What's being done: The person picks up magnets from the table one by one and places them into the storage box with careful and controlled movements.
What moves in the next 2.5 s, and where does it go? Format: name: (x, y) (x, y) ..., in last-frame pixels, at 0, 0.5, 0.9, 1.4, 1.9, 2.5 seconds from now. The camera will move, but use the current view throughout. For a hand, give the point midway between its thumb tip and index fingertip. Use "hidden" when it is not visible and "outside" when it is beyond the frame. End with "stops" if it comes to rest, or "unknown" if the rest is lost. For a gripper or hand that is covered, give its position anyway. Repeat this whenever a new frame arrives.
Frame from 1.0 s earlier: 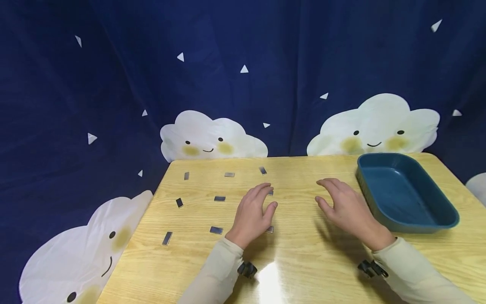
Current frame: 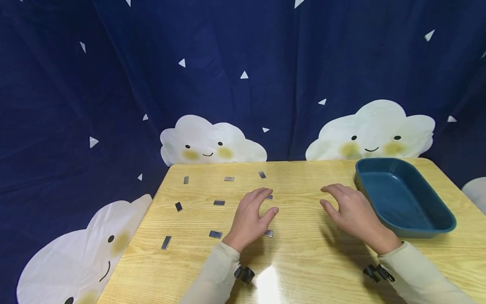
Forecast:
right hand: (324, 196) (329, 195) (339, 188) (344, 190) (354, 187) (376, 181)

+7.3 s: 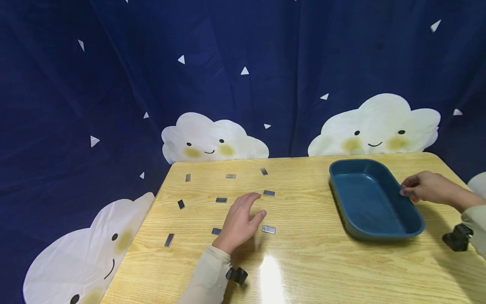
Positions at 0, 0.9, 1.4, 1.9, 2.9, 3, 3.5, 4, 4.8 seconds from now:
teal plastic storage box: hidden (358, 205) (357, 205) (357, 205) (353, 205) (352, 205) (348, 206) (341, 205) (331, 205)
left hand: (265, 202) (264, 204) (260, 203) (259, 205) (257, 208) stops

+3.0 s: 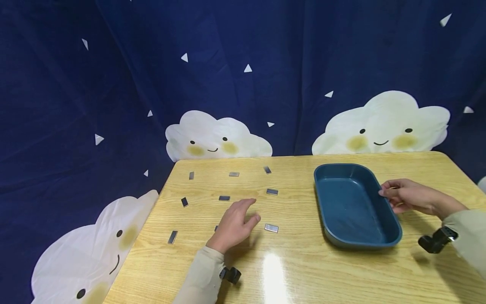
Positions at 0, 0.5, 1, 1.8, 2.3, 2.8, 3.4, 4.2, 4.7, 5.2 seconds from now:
teal plastic storage box: (356, 205) (352, 206) (345, 205) (335, 205) (331, 204) (326, 204) (320, 205) (315, 205) stops
right hand: (382, 194) (378, 194) (372, 194) (361, 194) (356, 194) (351, 194) (344, 194) (339, 195) stops

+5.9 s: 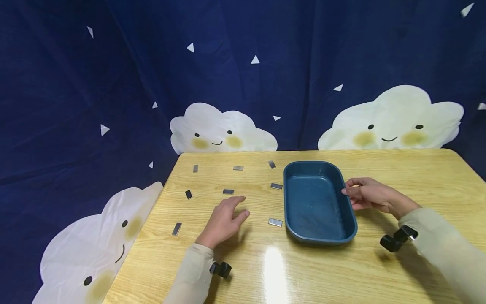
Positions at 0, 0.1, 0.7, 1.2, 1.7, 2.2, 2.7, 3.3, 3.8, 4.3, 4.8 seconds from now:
left hand: (249, 204) (247, 203) (242, 203) (235, 203) (231, 204) (223, 204) (205, 198) (183, 195) (181, 221) (180, 228) (181, 226)

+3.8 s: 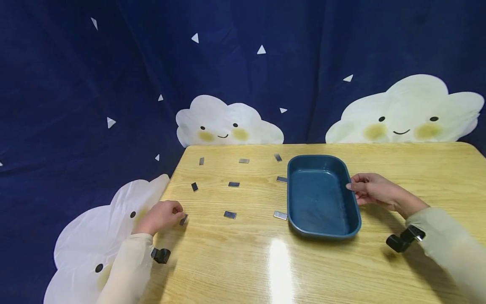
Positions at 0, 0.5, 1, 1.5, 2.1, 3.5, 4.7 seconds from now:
small rectangular metal magnet: (184, 220) (184, 218) (184, 218) (185, 216) (186, 216) (200, 202) (225, 188)
left hand: (187, 214) (186, 220) (187, 218) (188, 219) (187, 219) (200, 205) (225, 192)

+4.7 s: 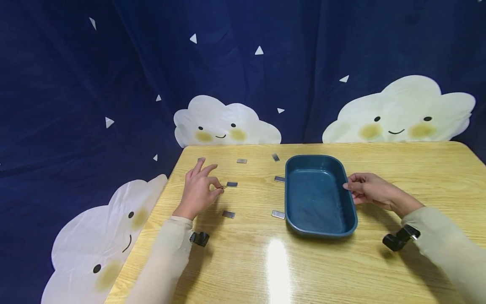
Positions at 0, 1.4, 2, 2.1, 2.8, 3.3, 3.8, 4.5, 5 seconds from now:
small rectangular metal magnet: (223, 187) (275, 176) (287, 173) (290, 173) (314, 173) (320, 177) (321, 179) (323, 181) (324, 184)
left hand: (224, 191) (273, 178) (286, 175) (289, 175) (315, 174) (319, 179) (319, 182) (323, 183) (324, 185)

